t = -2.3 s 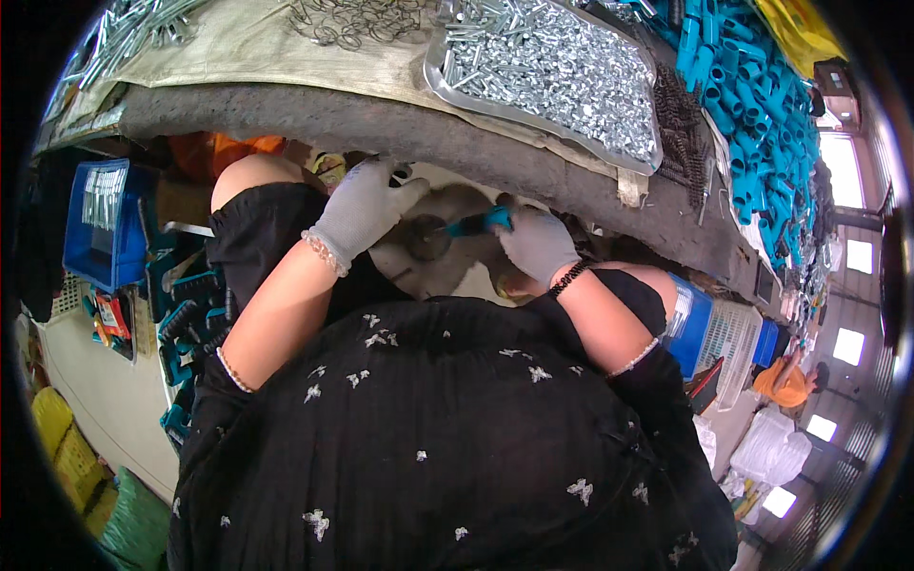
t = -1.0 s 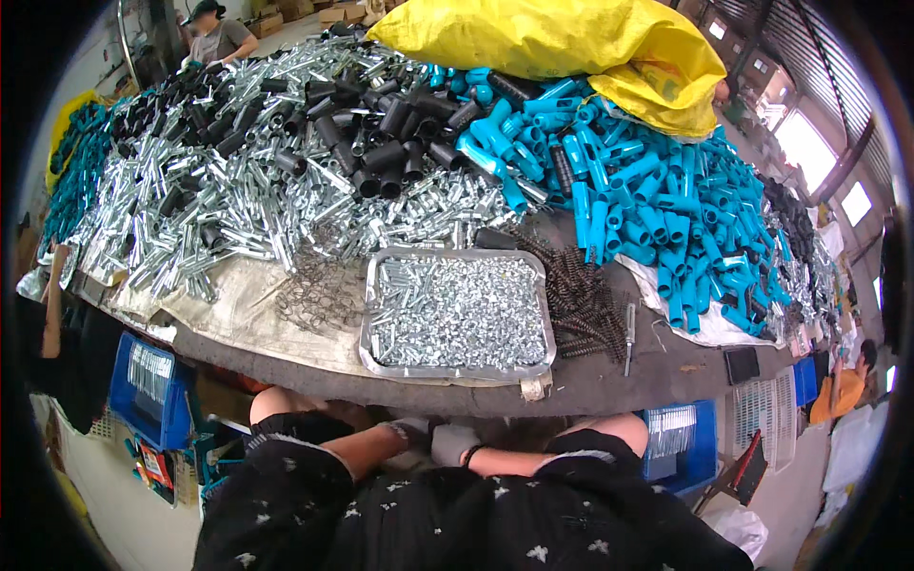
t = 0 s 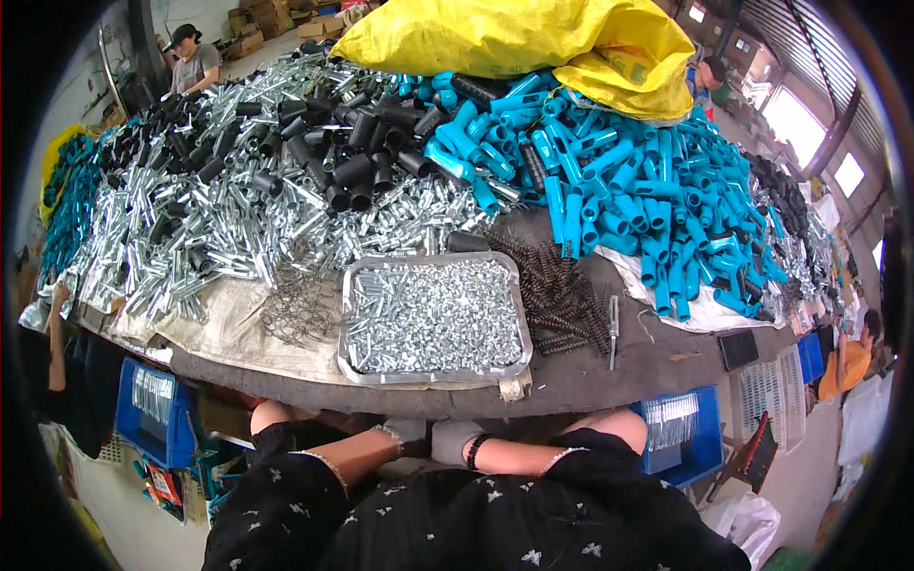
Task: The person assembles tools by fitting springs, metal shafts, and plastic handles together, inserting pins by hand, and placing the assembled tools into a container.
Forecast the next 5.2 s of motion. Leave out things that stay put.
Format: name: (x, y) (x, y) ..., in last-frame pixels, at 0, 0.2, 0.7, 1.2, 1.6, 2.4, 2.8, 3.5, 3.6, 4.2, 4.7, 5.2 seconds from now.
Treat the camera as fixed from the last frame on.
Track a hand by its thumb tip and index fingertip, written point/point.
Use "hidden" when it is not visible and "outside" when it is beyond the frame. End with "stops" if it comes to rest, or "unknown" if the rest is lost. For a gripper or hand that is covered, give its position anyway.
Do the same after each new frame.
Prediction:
assembled teal and black tool: hidden hidden hidden hidden hidden (457, 469) (281, 527) (240, 540) hidden hidden hidden hidden
left hand: (457, 425)/(453, 413) (452, 441)/(447, 430) (438, 435)/(432, 424) (427, 444)/(430, 427) (427, 424)/(431, 405) (394, 468)/(379, 450) (274, 542)/(251, 513) (242, 547)/(225, 532) (253, 553)/(241, 533) (289, 333)/(288, 311) (205, 264)/(207, 261) (277, 258)/(260, 237)
right hand: (433, 444)/(436, 439) (430, 447)/(436, 444) (432, 430)/(435, 425) (424, 430)/(424, 425) (421, 444)/(433, 438) (528, 518)/(520, 480) (330, 553)/(286, 515) (392, 467)/(385, 450) (383, 476)/(374, 461) (457, 439)/(451, 422) (517, 188)/(520, 170) (532, 198)/(547, 169)

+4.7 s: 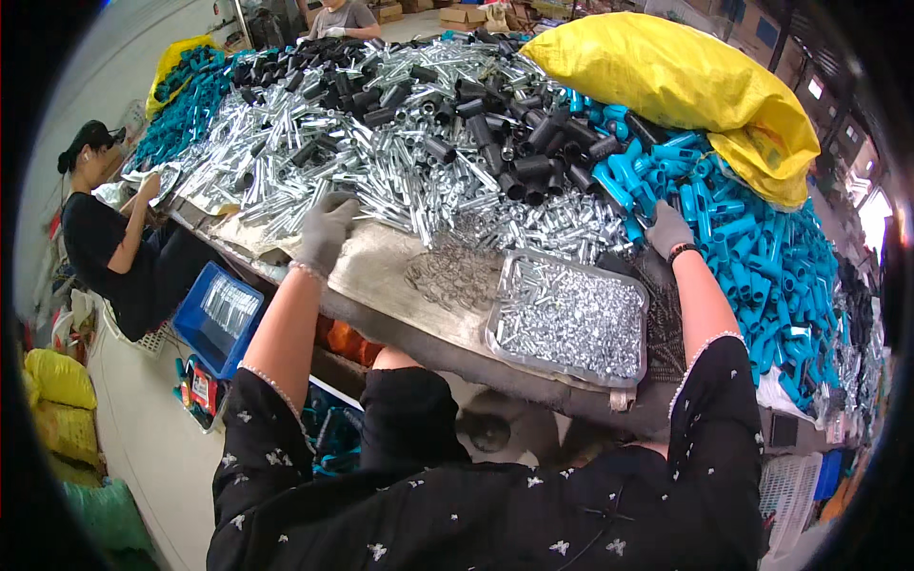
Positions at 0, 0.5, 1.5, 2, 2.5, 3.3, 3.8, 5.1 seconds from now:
shiny metal tube: hidden (676, 217) (619, 448) (537, 463) (467, 438) (488, 443) (526, 458) (584, 460)
narrow metal insert: hidden (408, 192) (558, 432) (512, 469) (513, 456) (513, 437) (541, 458) (601, 455)
left hand: (355, 202)/(355, 200) (423, 221)/(409, 196) (542, 448)/(565, 415) (529, 494)/(551, 436) (474, 415)/(483, 425) (472, 433)/(471, 437) (512, 461)/(518, 452) (573, 480)/(571, 475)
right hand: (652, 230)/(658, 214) (664, 243)/(682, 221) (631, 467)/(646, 438) (545, 478)/(554, 450) (520, 311)/(524, 294) (566, 446)/(563, 426) (678, 465)/(677, 451) (633, 476)/(635, 468)

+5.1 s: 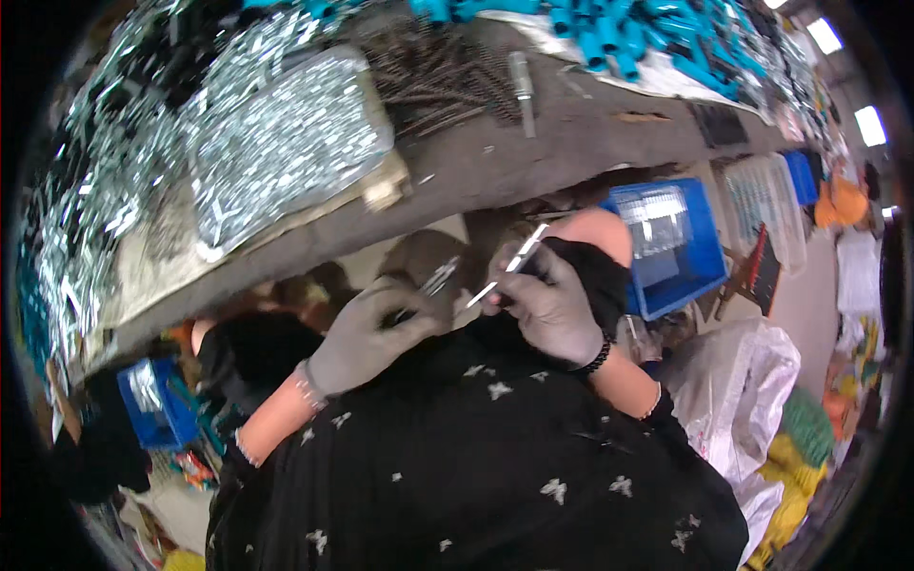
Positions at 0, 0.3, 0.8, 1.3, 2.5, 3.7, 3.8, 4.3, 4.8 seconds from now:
shiny metal tube: (426, 290) (359, 294) (327, 331) (346, 351) (356, 347) (313, 359) (306, 366) (306, 390) (298, 398)
narrow metal insert: (446, 270) (373, 273) (339, 305) (364, 330) (375, 330) (333, 315) (323, 320) (331, 359) hidden
thin metal plunger shaft: (511, 266) (412, 287) (413, 285) (414, 283) (387, 321) (346, 294) (335, 297) hidden hidden
teal plastic handle: hidden hidden hidden hidden hidden (612, 47) (592, 34) (385, 312) (341, 343)
left hand: (425, 324)/(426, 316) (368, 323)/(366, 317) (327, 357)/(321, 312) (334, 371)/(334, 351) (352, 367)/(343, 344) (306, 348)/(314, 339) (298, 350)/(307, 343) (307, 354)/(316, 354) (304, 342)/(316, 335)
right hand: (501, 277)/(499, 263) (403, 302)/(401, 294) (427, 287)/(430, 278) (421, 280)/(426, 273) (385, 310)/(382, 309) (612, 16)/outside outside (392, 290)/(392, 282) (335, 333)/(339, 322)

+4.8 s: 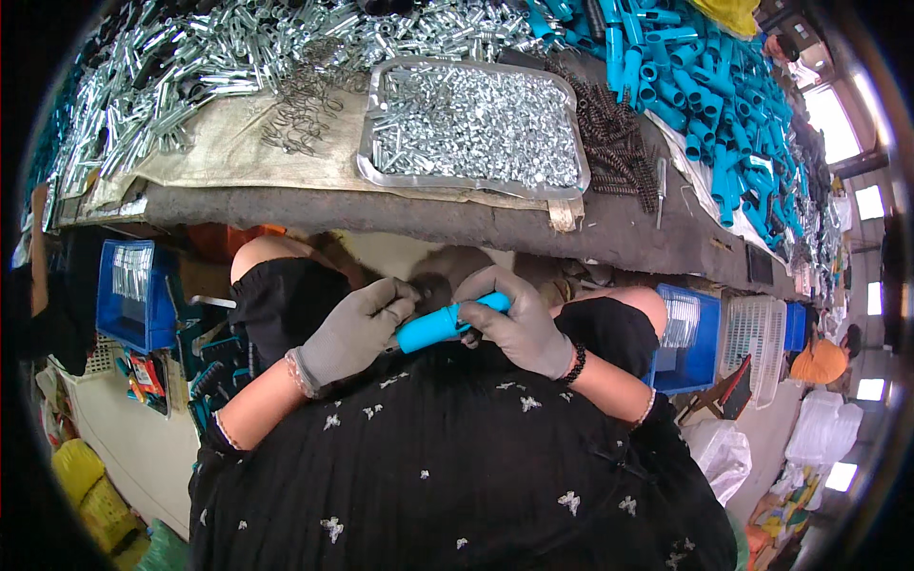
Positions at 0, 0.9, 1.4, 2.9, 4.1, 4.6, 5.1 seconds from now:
shiny metal tube: (385, 358) (355, 368) (362, 370) (386, 346) hidden (370, 363) (367, 357)
teal plastic handle: (451, 321) (393, 300) (398, 302) (417, 253) (429, 257) (378, 284) (372, 269)
small metal pin: hidden (412, 183) (407, 295) hidden hidden hidden hidden
left hand: (409, 305)/(412, 303) (384, 312)/(402, 307) (396, 313)/(415, 308) (406, 285)/(413, 248) (410, 300)/(410, 252) (372, 293)/(398, 280) (347, 261)/(394, 261)
right hand: (461, 310)/(462, 301) (428, 187)/(422, 169) (424, 293)/(425, 283) (517, 148)/(518, 139) (426, 288)/(435, 255) (432, 224)/(444, 225) (506, 133)/(507, 126)

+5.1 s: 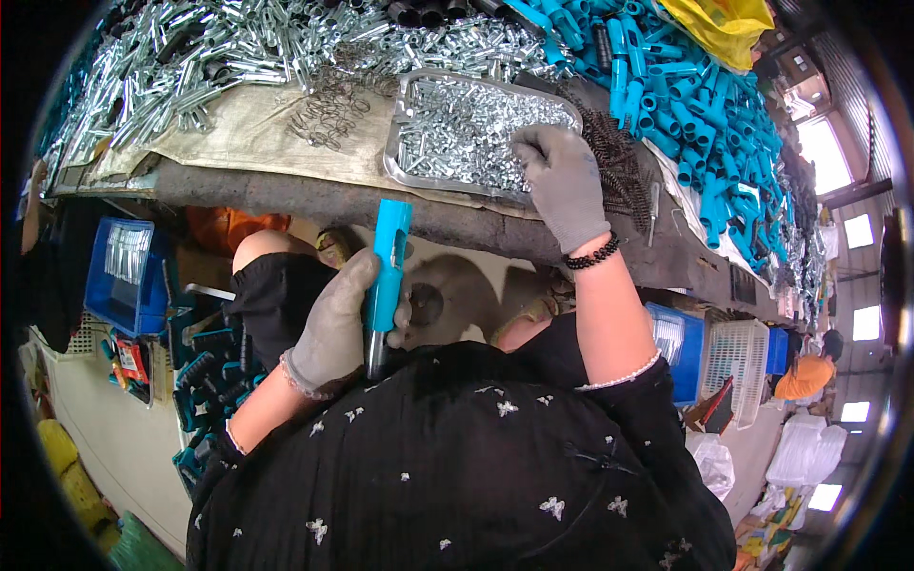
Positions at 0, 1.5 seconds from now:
shiny metal tube: (376, 350) (337, 323)
teal plastic handle: (387, 264) (305, 245)
left hand: (367, 254)/(407, 260) (279, 246)/(321, 238)
right hand: (517, 150)/(519, 143) (510, 62)/(524, 57)

